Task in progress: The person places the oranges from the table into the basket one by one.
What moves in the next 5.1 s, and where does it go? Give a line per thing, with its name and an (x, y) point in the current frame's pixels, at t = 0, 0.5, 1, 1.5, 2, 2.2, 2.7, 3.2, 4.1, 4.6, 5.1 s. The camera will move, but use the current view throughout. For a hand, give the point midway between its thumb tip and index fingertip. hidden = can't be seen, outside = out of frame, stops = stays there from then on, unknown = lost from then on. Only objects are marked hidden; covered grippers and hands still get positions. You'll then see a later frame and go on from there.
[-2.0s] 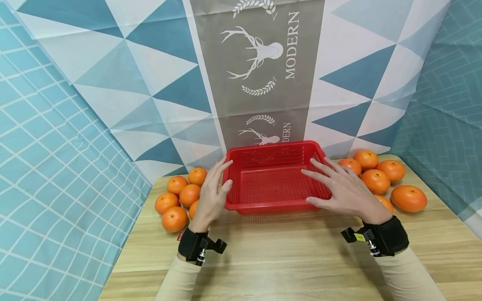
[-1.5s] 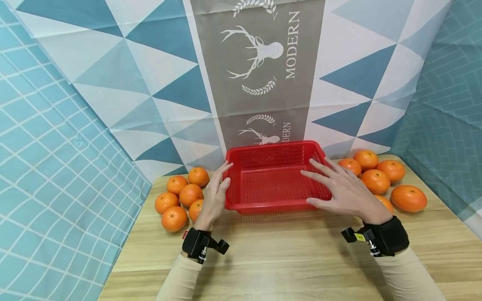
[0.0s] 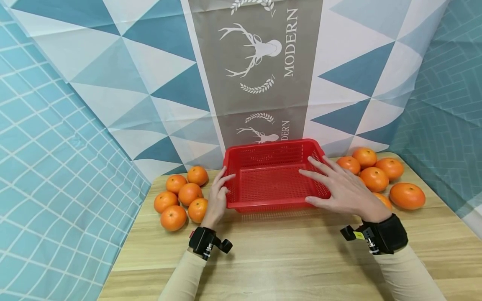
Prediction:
right hand: (302, 187) (302, 187) (302, 187) (315, 181) (348, 169) (348, 171) (342, 182) (341, 186) (337, 197) (352, 161) (336, 194)

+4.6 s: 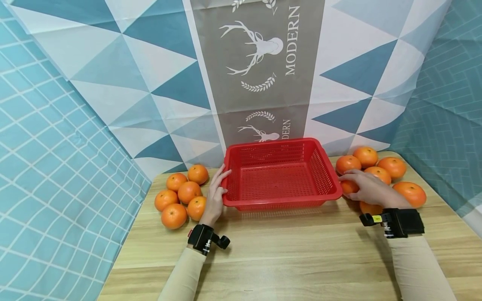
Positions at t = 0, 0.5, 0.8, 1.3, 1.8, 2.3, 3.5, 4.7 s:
orange: (351, 186) (351, 185) (354, 176) (359, 168) (356, 162) (351, 159) (326, 136) (291, 138)
right hand: (353, 160) (336, 192) (344, 181) (350, 173) (348, 166) (343, 164) (320, 142) (282, 142)

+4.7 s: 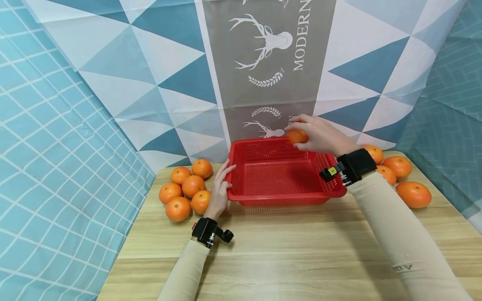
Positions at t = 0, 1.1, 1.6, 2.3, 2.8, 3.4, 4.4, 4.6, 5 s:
orange: (298, 135) (276, 152) (278, 158) (277, 163) stops
right hand: (288, 138) (265, 155) (267, 161) (266, 164) (266, 164) (266, 164) (259, 148) (260, 147) (267, 145)

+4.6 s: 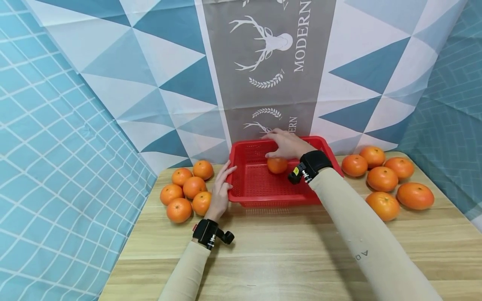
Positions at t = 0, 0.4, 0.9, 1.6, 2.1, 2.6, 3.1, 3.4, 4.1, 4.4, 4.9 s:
right hand: (261, 148) (268, 146) (284, 143) (309, 140) (332, 144) (345, 148) (344, 159) (345, 164) (342, 168) (342, 167) (342, 172)

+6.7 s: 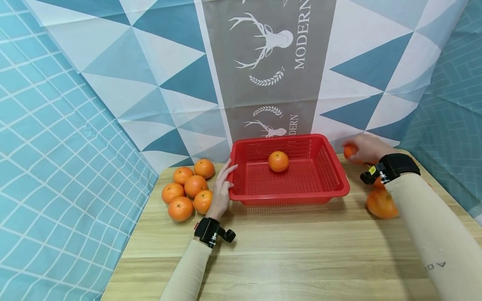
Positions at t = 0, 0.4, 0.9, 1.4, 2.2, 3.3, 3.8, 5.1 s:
orange: (354, 151) (354, 147) (356, 139) (357, 134) (345, 135) (318, 137) (309, 140) (303, 156)
right hand: (345, 155) (346, 148) (348, 141) (349, 136) (336, 138) (309, 141) (299, 143) (294, 160)

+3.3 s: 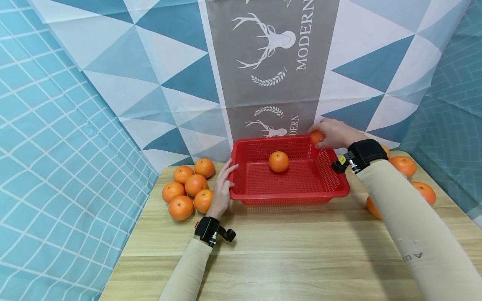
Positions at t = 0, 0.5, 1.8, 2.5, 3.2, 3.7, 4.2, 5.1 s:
orange: (319, 137) (310, 140) (304, 156) (302, 162) stops
right hand: (310, 141) (300, 143) (295, 160) (294, 165) (292, 166) (293, 164) (291, 159) (300, 149)

